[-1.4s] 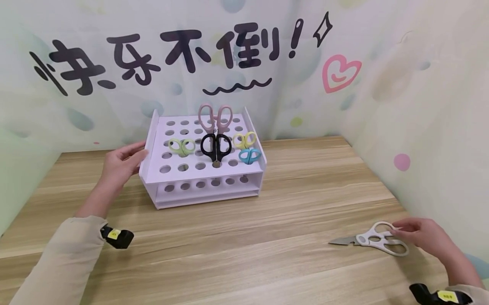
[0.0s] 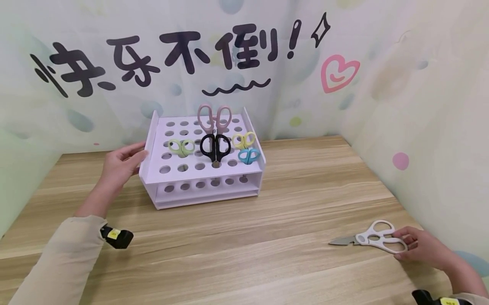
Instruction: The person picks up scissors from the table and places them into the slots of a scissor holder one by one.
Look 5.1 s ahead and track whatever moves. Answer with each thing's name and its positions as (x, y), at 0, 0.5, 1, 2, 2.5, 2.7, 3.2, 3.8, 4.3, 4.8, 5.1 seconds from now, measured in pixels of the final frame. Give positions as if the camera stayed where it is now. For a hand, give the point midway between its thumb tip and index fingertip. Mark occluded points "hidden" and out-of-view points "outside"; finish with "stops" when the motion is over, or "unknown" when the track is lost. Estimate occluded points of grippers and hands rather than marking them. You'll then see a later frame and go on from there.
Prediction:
large white scissors: (371, 240) (369, 232) (364, 227) (358, 214) (354, 204) (352, 201) (346, 194) (309, 181) (272, 172) (237, 158) (220, 151)
right hand: (395, 246) (392, 241) (390, 236) (382, 217) (382, 199) (381, 195) (374, 186) (333, 168) (292, 156) (257, 138) (240, 126)

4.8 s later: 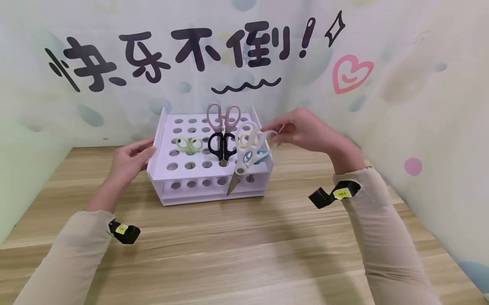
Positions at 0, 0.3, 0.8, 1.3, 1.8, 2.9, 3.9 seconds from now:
large white scissors: (245, 158) (228, 150) (213, 137) (198, 123) (192, 125) (190, 142) (187, 147)
right hand: (266, 138) (249, 126) (227, 107) (214, 93) (205, 92) (197, 118) (193, 126)

